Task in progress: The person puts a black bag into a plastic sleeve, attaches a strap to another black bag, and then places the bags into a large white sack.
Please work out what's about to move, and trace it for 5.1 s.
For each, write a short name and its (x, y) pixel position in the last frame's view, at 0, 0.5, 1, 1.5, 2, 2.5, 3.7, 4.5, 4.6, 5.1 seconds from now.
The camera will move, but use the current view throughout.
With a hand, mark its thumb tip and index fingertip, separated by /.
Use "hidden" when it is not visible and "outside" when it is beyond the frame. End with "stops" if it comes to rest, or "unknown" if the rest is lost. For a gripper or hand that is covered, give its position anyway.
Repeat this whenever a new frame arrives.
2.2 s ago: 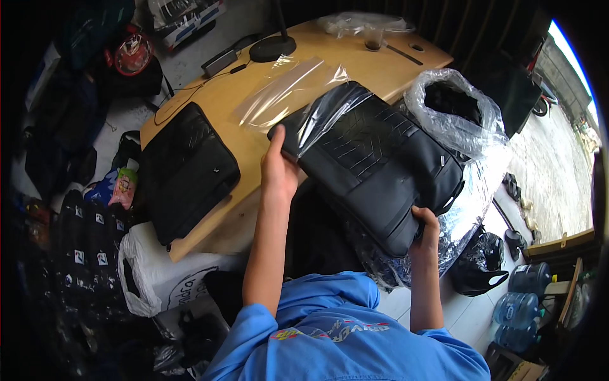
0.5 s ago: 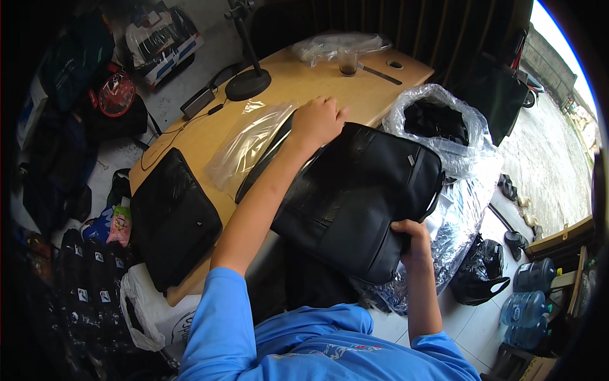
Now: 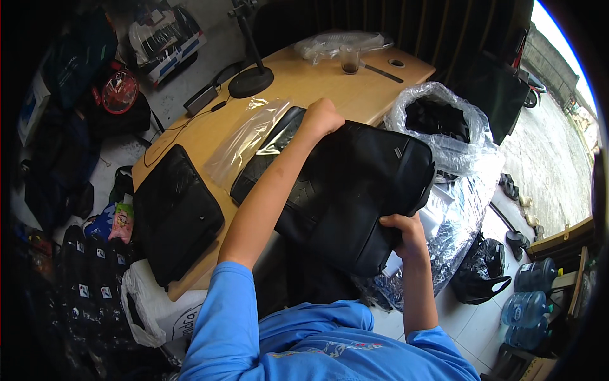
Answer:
black laptop bag: (338, 189) (329, 189) (326, 188) (321, 184) (320, 173) (340, 158) (349, 179) (332, 171) (331, 170) (317, 163)
clear plastic sleeve: (259, 143) (252, 147) (249, 147) (259, 144) (277, 138) (280, 132) (289, 140) (292, 126) (291, 125) (295, 136)
left hand: (336, 118)/(329, 120) (321, 115)/(321, 112) (326, 113)/(323, 112) (296, 120)/(297, 117) (263, 157)/(263, 151) (298, 129)/(286, 116) (294, 190)/(257, 183) (353, 141)/(355, 138) (351, 137)/(353, 136) (349, 141)/(350, 141)
right hand: (385, 218)/(381, 192) (373, 217)/(370, 194) (371, 216)/(367, 190) (369, 214)/(364, 196) (365, 206)/(358, 196) (389, 191)/(379, 180) (393, 217)/(388, 211) (356, 206)/(355, 195) (353, 202)/(351, 193) (346, 188)/(342, 180)

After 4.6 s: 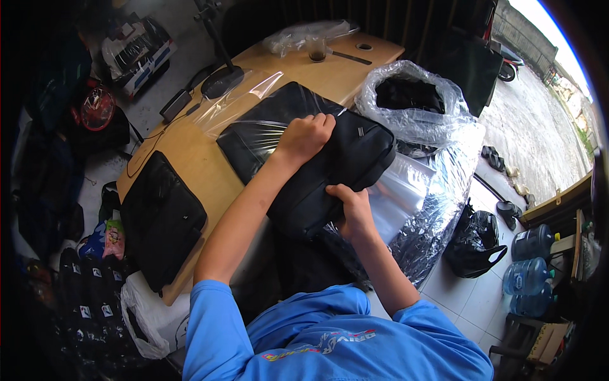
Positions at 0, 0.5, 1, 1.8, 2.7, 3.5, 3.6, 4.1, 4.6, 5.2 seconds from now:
black laptop bag: (304, 154) (292, 149) (278, 144) (266, 138) (248, 139) (222, 152) (218, 157) (235, 158) (248, 150) (287, 162)
clear plastic sleeve: (262, 116) (265, 126) (263, 133) (260, 135) (250, 136) (232, 154) (230, 156) (249, 161) (264, 159) (302, 164)
left hand: (322, 121)/(324, 120) (320, 125)/(321, 124) (321, 130)/(321, 130) (327, 146)/(330, 145) (255, 203)/(245, 190) (266, 225)/(257, 204) (265, 217)/(254, 195) (323, 190)/(317, 185) (351, 200)/(341, 189) (229, 130)/(226, 132)
right hand: (330, 183)/(327, 175) (323, 171)/(317, 164) (307, 163)/(302, 159) (292, 137)/(290, 145) (276, 160)/(271, 159) (260, 159)/(254, 161) (256, 160)/(251, 166) (282, 174)/(279, 167) (294, 147)/(288, 146) (365, 156)/(354, 155)

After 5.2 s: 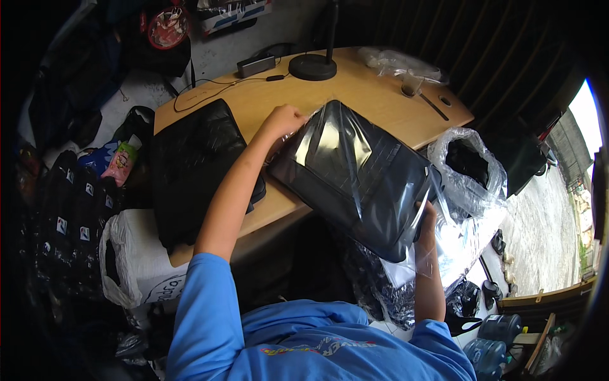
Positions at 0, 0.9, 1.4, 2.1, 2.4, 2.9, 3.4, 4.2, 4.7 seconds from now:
black laptop bag: (354, 173) (352, 161) (343, 160) (321, 151) (321, 155) (323, 159) (323, 162) (341, 189) (349, 191)
clear plastic sleeve: (357, 179) (353, 170) (345, 168) (324, 163) (323, 173) (324, 178) (324, 181) (343, 200) (361, 198)
left hand: (306, 116)/(301, 116) (427, 248)/(433, 223) (372, 247)/(378, 231) (333, 245)/(346, 228) (299, 266)/(319, 251) (265, 264)/(262, 241) (283, 233)/(283, 226) (305, 221)/(311, 215) (342, 239)/(339, 206)
right hand: (419, 198)/(409, 193) (414, 198)/(403, 197) (363, 192)/(359, 187) (344, 188)/(337, 181) (340, 200)/(332, 201) (378, 272)/(369, 267) (394, 181)/(383, 186) (410, 213)/(408, 201) (429, 217)/(419, 207)

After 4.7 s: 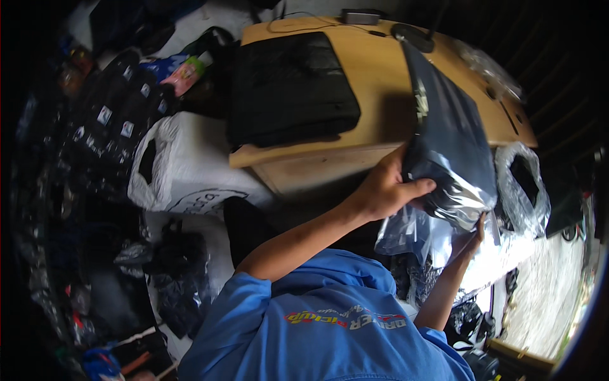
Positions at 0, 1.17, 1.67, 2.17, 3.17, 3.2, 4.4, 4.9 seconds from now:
black laptop bag: (449, 138) (153, 273) (172, 295) (179, 296) (164, 285) (164, 285) hidden hidden
clear plastic sleeve: (445, 157) (163, 274) (181, 295) (187, 296) (169, 286) (169, 286) hidden hidden
black laptop bag: (290, 89) (290, 89) (290, 89) (290, 89) (290, 89) (290, 90) (325, 119) (361, 111)
left hand: (431, 181)/(434, 150) (137, 294)/(125, 293) (159, 313)/(155, 313) (193, 316)/(184, 317) (204, 205)/(206, 200) (208, 195)/(208, 188) (254, 137)/(255, 130) (279, 149)/(280, 140)
right hand: (481, 210)/(474, 199) (339, 116)/(319, 112) (341, 127)/(331, 121) (306, 154)/(309, 148) (310, 138)/(304, 121) (309, 139)/(304, 123) (424, 156)/(420, 144) (444, 105)/(440, 94)

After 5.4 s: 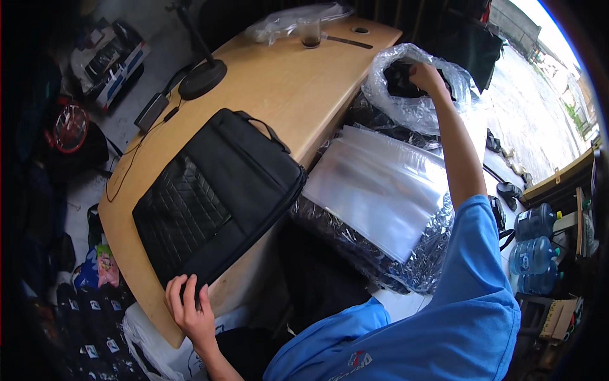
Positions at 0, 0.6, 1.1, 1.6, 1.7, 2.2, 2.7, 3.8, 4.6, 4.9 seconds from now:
black shoulder strap: hidden (431, 69) (425, 6) outside hidden hidden (62, 232) (82, 339) (71, 354) (114, 369)
left hand: (203, 286)/(193, 277) (196, 271)/(188, 263) (195, 260)/(188, 256) (211, 249)/(188, 235) (231, 234)/(198, 202) (218, 117)/(179, 11) unknown
right hand: (412, 72)/(411, 68) (439, 61)/(437, 57) outside unknown

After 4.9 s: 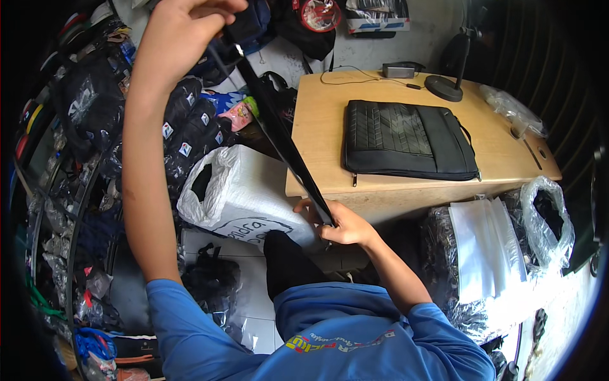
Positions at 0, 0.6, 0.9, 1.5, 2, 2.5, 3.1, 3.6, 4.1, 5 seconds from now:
black laptop bag: (407, 139) (407, 139) (407, 139) (407, 139) (407, 139) (407, 139) (407, 139) (412, 141) (416, 137) (420, 137)
black shoulder strap: (276, 129) (302, 171) (395, 175) (465, 179) (417, 155) (405, 165) (423, 206) (453, 214) hidden hidden
left hand: (207, 17)/(228, 5) (192, 159)/(193, 152) (304, 204)/(304, 148) (458, 189)/(456, 190) (440, 115)/(437, 128) (425, 114)/(420, 126) (413, 159)/(404, 163) (403, 160)/(402, 156) (417, 136)/(415, 133) (422, 135)/(419, 130)
right hand: (320, 230)/(300, 208) (417, 178)/(404, 164) (435, 149)/(416, 120) (511, 153)/(500, 141) (418, 178)/(398, 163) (392, 194)/(372, 178) (425, 222)/(420, 212) (456, 223)/(451, 204) (414, 135)/(414, 135) (406, 137)/(405, 136)

